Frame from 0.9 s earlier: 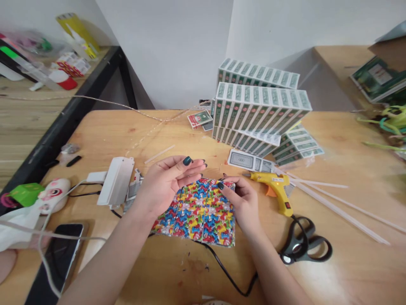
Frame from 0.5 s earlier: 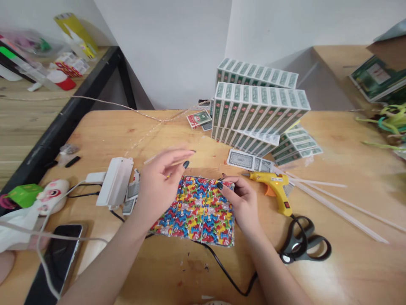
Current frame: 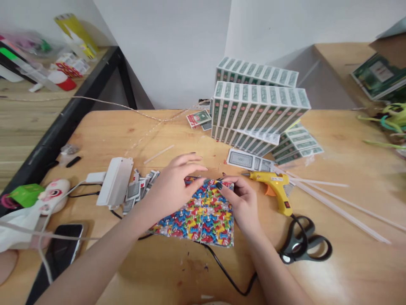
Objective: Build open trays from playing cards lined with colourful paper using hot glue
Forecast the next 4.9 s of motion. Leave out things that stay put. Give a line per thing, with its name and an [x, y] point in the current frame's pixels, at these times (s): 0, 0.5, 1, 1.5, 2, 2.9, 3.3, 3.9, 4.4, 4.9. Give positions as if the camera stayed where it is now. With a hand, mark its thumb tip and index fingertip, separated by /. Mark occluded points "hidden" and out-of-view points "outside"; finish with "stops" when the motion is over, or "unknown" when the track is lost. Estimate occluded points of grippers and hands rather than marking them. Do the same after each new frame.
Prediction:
left hand: [201, 177]/[206, 173] [206, 184]/[210, 182] [207, 185]/[209, 183] [210, 189]/[212, 185] [210, 189]/[213, 185] [209, 189]/[212, 183] [210, 188]/[212, 183] [211, 193]/[212, 183] [213, 193]/[213, 185] [215, 192]/[215, 182]

